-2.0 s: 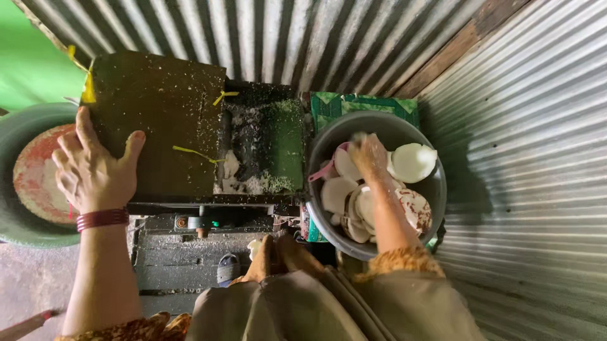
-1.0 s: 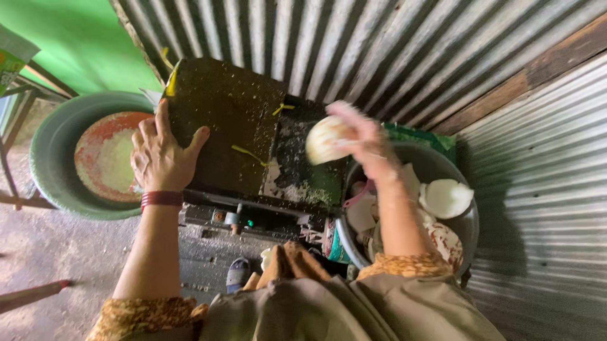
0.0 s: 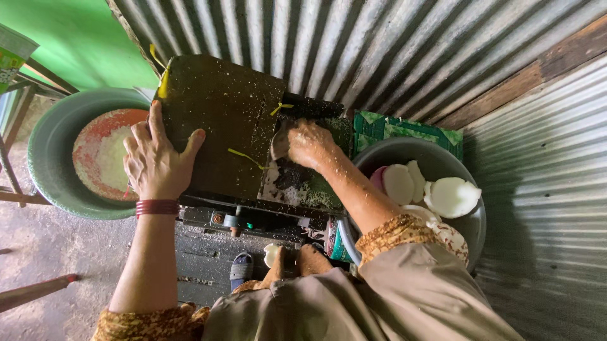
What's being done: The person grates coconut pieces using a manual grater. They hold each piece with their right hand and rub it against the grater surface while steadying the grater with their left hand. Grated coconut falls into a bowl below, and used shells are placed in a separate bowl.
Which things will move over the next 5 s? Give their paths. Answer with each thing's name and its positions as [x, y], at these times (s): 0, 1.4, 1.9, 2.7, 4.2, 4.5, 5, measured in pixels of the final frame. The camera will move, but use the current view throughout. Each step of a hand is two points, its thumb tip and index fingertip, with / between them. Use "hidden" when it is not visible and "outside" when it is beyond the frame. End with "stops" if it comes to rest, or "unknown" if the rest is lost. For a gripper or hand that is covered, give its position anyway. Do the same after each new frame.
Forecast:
rounded peeled coconut piece: [282, 142] [280, 151] [277, 154] [279, 160] [285, 163] stops
left hand: [203, 134]/[153, 103] [203, 136]/[151, 104] [201, 135]/[151, 103] [204, 137]/[151, 104] [204, 143]/[151, 116] stops
right hand: [296, 147]/[298, 142] [284, 158]/[282, 144] [281, 165]/[281, 143] [284, 172]/[283, 157] [301, 174]/[295, 157] [287, 179]/[291, 155] [287, 177]/[292, 162]

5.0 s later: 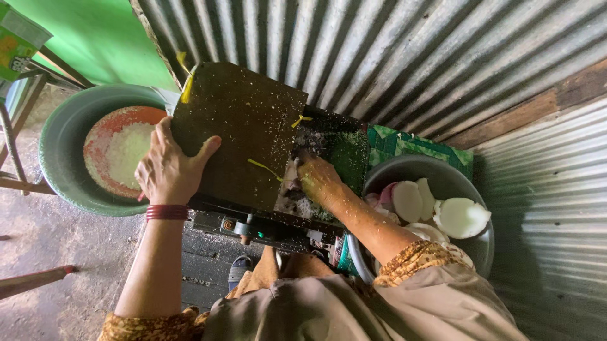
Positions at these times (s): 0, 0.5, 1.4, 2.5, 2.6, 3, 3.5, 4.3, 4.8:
oval white coconut piece: [407, 201] [407, 201] [407, 201] [407, 187] [414, 187] [370, 153] [299, 167] [298, 170] [294, 171]
right hand: [296, 185]/[302, 170] [295, 184]/[303, 178] [297, 180]/[297, 179] [396, 188]/[402, 179] [398, 188]/[407, 180] [387, 159]/[386, 147] [314, 175]/[308, 150] [314, 178]/[317, 167] [314, 178]/[315, 173]

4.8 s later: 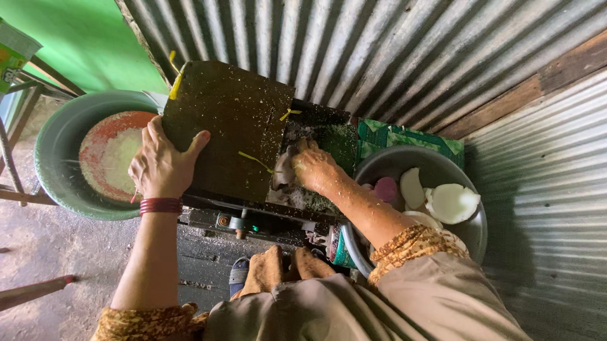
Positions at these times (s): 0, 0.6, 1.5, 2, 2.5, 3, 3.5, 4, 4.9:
right hand: [306, 173]/[306, 168] [306, 181]/[306, 161] [288, 179]/[283, 169] [306, 181]/[300, 167] [292, 184]/[294, 152] [303, 179]/[301, 175] [299, 179]/[300, 176] [288, 179]/[295, 181] [460, 202]/[468, 193]

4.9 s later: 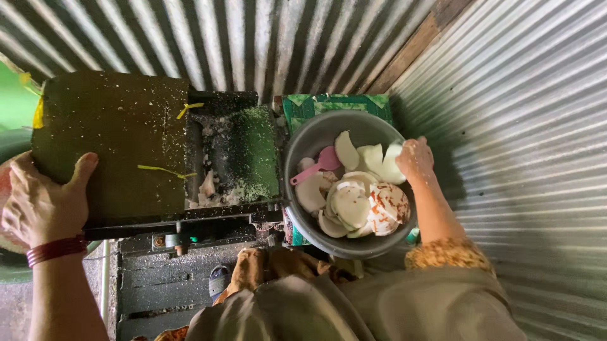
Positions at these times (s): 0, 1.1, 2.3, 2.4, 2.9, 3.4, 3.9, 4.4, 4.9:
large cupped white coconut piece: [392, 164] [211, 169] [205, 167] [204, 165] [214, 162] [208, 163] [219, 159] [227, 166] [245, 150]
left hand: [97, 165]/[38, 172] [103, 167]/[45, 169] [102, 166]/[41, 168] [102, 166]/[41, 167] [104, 167]/[45, 169] [106, 166]/[46, 167] [102, 168]/[40, 171] [116, 171]/[62, 180] [119, 158]/[77, 167]
right hand: [401, 154]/[406, 144] [221, 179]/[215, 148] [224, 181]/[207, 148] [222, 179]/[207, 148] [218, 182]/[204, 157] [218, 180]/[205, 157] [235, 171]/[230, 134] [239, 174]/[231, 133] [255, 159]/[249, 116]

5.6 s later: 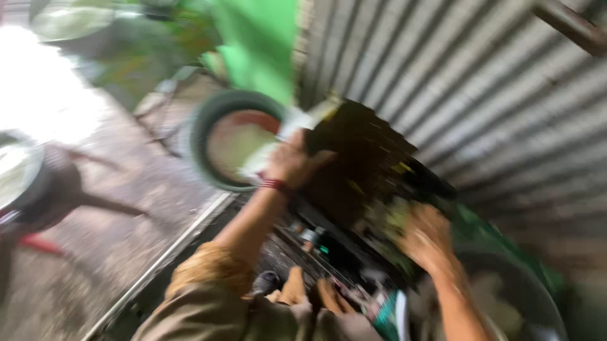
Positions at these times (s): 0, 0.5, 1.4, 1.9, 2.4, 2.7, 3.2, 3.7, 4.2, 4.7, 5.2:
large cupped white coconut piece: [396, 221] [372, 207] [372, 210] [381, 207] [373, 205] [375, 203] [377, 217] [371, 207] [368, 208] stops
right hand: [401, 229]/[408, 205] [360, 220]/[384, 193] [364, 221]/[378, 196] [388, 231]/[387, 212] [375, 227]/[379, 219] [360, 219]/[392, 187] [377, 233]/[390, 193] [363, 226]/[376, 199] [373, 229]/[378, 220] [373, 232]/[374, 217] [369, 227]/[374, 210]

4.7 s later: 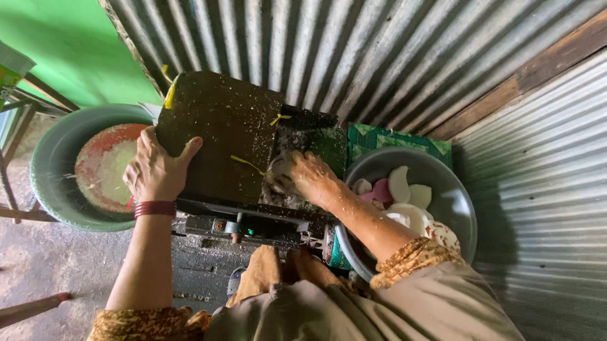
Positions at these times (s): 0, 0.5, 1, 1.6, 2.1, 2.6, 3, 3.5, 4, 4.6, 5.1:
large cupped white coconut piece: [282, 170] [281, 170] [281, 166] [282, 167] [280, 172] [280, 171] [279, 169] [297, 146] [300, 138] [288, 177] [282, 174]
right hand: [298, 184]/[291, 170] [292, 181]/[287, 165] [283, 180]/[288, 159] [294, 179]/[294, 176] [290, 186]/[289, 181] [292, 187]/[292, 186] [287, 183]/[287, 174] [307, 156]/[300, 129] [305, 143]/[307, 136] [303, 189]/[304, 183] [297, 194]/[294, 193]

